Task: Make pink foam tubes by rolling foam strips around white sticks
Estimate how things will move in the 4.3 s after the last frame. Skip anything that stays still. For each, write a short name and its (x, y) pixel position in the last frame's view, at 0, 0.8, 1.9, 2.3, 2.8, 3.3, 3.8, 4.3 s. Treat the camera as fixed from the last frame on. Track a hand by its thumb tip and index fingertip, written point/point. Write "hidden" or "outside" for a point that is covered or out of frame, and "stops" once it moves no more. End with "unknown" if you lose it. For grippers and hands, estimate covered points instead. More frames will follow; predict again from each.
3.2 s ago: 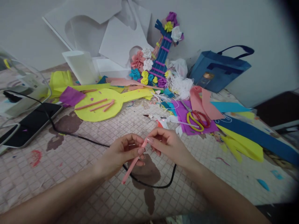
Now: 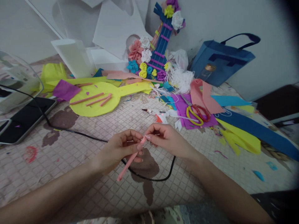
pink foam tube: (132, 158) (131, 152) (129, 160) (130, 160) (124, 166) (127, 161) stops
left hand: (144, 146)/(142, 140) (139, 138)/(137, 136) (141, 146)/(139, 144) (142, 147)/(140, 144) (143, 155)/(139, 149) (143, 150)/(139, 141) (141, 146)/(140, 140) (143, 152)/(140, 142)
right hand: (147, 137)/(146, 140) (145, 141)/(135, 136) (146, 142)/(136, 141) (144, 139)/(140, 141) (142, 153)/(136, 151) (153, 132)/(153, 137) (146, 140)/(142, 139) (145, 158)/(140, 132)

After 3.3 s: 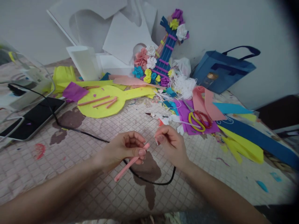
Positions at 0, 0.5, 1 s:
right hand: (158, 136)/(157, 140) (151, 143)/(148, 141) (150, 159)/(146, 135)

